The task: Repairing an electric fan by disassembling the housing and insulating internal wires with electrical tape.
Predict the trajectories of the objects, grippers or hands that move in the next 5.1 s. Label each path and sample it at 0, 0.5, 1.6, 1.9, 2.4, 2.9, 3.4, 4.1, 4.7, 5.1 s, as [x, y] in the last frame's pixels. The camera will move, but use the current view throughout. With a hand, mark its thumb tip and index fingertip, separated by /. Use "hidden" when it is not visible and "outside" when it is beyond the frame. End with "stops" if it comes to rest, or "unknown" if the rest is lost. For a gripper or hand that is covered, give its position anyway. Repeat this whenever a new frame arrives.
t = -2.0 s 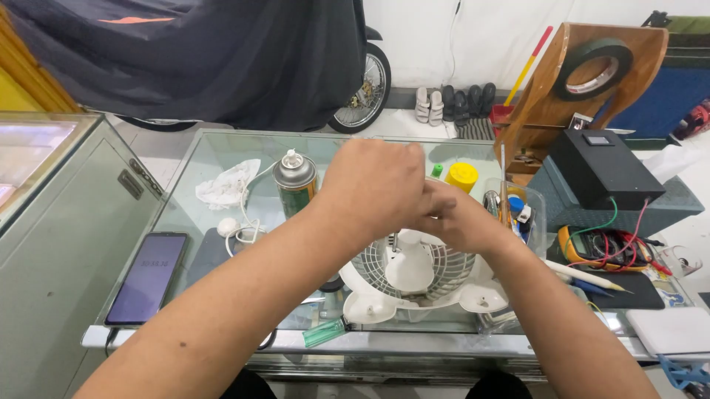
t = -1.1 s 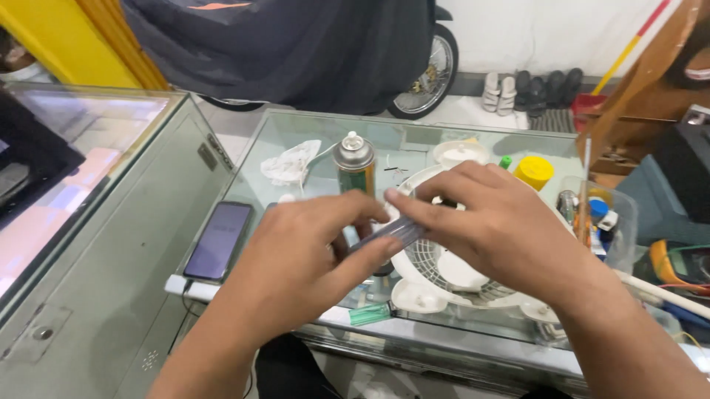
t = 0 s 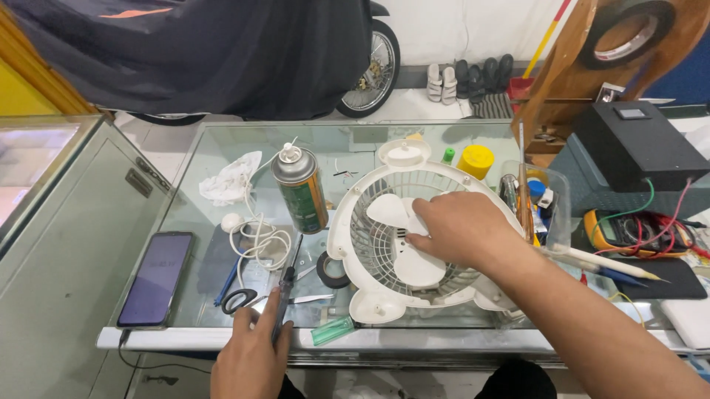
gray-handled screwdriver: [285, 290] [299, 288] [395, 223] [447, 164] [425, 185] [423, 199] [420, 206] [416, 217] [416, 216] [409, 213]
fan motor with white blades: [415, 231] [415, 234] [428, 243] [428, 258] [426, 250] [424, 251] stops
left hand: [290, 327]/[275, 290] [311, 284]/[307, 276] [392, 223]/[383, 226] [452, 179]/[448, 148] [425, 176]/[443, 144] [419, 175]/[444, 151] [460, 183]/[452, 128] [432, 181]/[447, 168] [446, 186]/[439, 169] [426, 172]/[445, 162]
right hand: [410, 238]/[436, 225] [417, 244]/[427, 224] [407, 232]/[399, 233] [417, 229]/[425, 236] [406, 233]/[411, 231] [408, 234]/[419, 234] [422, 214]/[422, 193] [419, 212]/[402, 209] [400, 229]/[387, 200] [413, 222]/[395, 208]

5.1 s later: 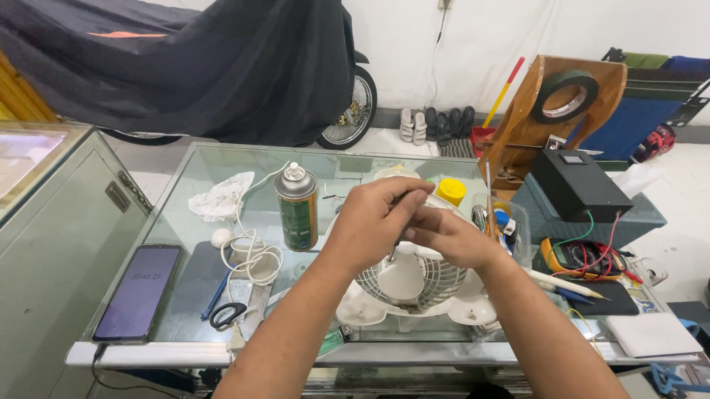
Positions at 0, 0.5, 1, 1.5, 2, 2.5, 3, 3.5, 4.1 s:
gray-handled screwdriver: [399, 227] [407, 226] [409, 217] [414, 204] [401, 209] [493, 172] [502, 182] [505, 205] [507, 211]
fan motor with white blades: [401, 269] [401, 269] [401, 269] [401, 269] [401, 269] [401, 269] [401, 269] [415, 250] [416, 247]
left hand: [419, 190]/[433, 183] [413, 205]/[435, 191] [415, 196]/[426, 184] [417, 197]/[436, 180] [417, 200]/[417, 182] [388, 226]/[352, 170] [350, 292]/[339, 254] [400, 248]/[428, 239] [407, 254]/[427, 246]
right hand: [401, 237]/[384, 225] [401, 246]/[387, 238] [401, 241]/[387, 230] [402, 238]/[389, 227] [406, 240]/[389, 227] [487, 186]/[475, 166] [498, 197]/[514, 196] [496, 226]/[496, 207] [474, 294]/[450, 283]

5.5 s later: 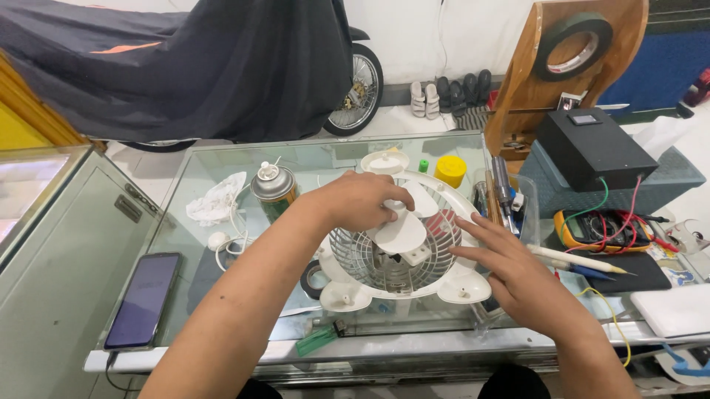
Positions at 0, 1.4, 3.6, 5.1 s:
fan motor with white blades: [397, 224] [394, 221] [404, 250] [405, 258]
left hand: [394, 212]/[411, 211] [377, 242]/[395, 239] [340, 330]/[342, 343] [386, 322]/[342, 292]
right hand: [499, 274]/[450, 252] [414, 238]/[420, 175] [446, 236]/[400, 206] [447, 264]/[441, 276]

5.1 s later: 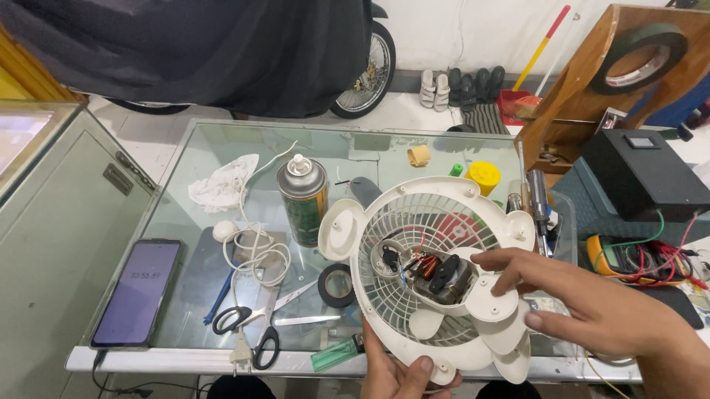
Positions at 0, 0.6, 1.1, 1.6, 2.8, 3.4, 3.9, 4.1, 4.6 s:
fan motor with white blades: [460, 288] [457, 271] [455, 269] [450, 271] [461, 271] [449, 271] [450, 261] [444, 258] [430, 264]
left hand: [426, 353]/[368, 306] [431, 349]/[398, 331] [424, 375]/[404, 349] [305, 311]/[316, 289] [332, 280]/[338, 259] [362, 274]/[355, 248] [356, 276]/[360, 255] [357, 276]/[362, 258] [355, 276]/[360, 252]
right hand: [519, 306]/[496, 309] [500, 294]/[489, 276] [499, 281]/[485, 272] [481, 278]/[475, 269] [500, 271]/[499, 270] [455, 307]/[444, 248] [462, 297]/[433, 240] [452, 293]/[424, 236] [443, 294]/[408, 243]

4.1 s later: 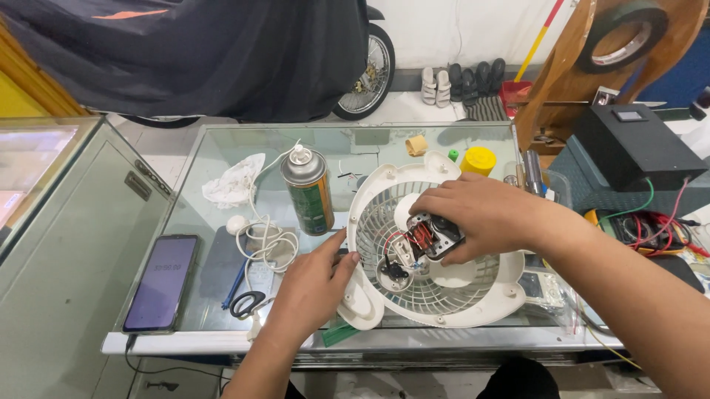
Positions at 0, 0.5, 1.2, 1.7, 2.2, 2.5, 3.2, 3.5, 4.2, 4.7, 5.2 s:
fan motor with white blades: [436, 235] [422, 241] [418, 231] stops
black electrical tape roll: hidden hidden hidden [338, 261] [328, 280] [481, 304] [506, 322] [490, 315] [518, 327] [522, 315] [502, 311]
left hand: [352, 253]/[358, 238] [351, 254]/[356, 233] [333, 248]/[330, 234] [329, 286]/[337, 273] [326, 314]/[325, 292] [457, 328]/[454, 309] [481, 348]/[482, 312] [466, 335]/[474, 300] [498, 334]/[500, 313] [483, 323]/[492, 296] [468, 322]/[471, 299]
right hand: [444, 267]/[415, 216] [434, 268]/[400, 223] [433, 256]/[396, 201] unknown

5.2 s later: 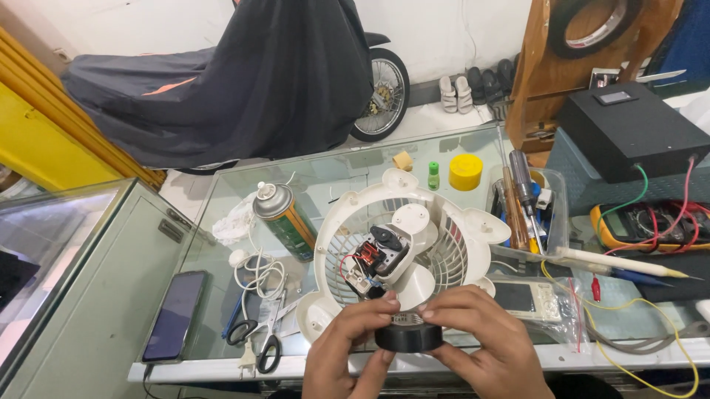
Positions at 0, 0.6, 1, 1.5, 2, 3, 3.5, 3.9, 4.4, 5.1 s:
black electrical tape roll: [408, 332] [416, 326] [430, 346] [420, 357] [423, 368] [424, 364] [428, 358] [427, 348] [450, 331] [427, 304]
left hand: [390, 345]/[390, 321] [390, 335]/[394, 329] [400, 365]/[407, 345] [391, 364]/[394, 354] [384, 372]/[382, 372] [383, 362]/[380, 362] [393, 366]/[398, 359] [376, 354]/[387, 357] [385, 362]/[392, 372] [405, 284]/[410, 286]
right hand: [429, 345]/[428, 317] [417, 347]/[424, 322] [431, 358]/[420, 320] [428, 367]/[414, 332] [430, 380]/[420, 346] [433, 373]/[423, 335] [434, 369]/[426, 329] [444, 353]/[436, 318] [473, 304]/[456, 296] [421, 309]/[426, 289]

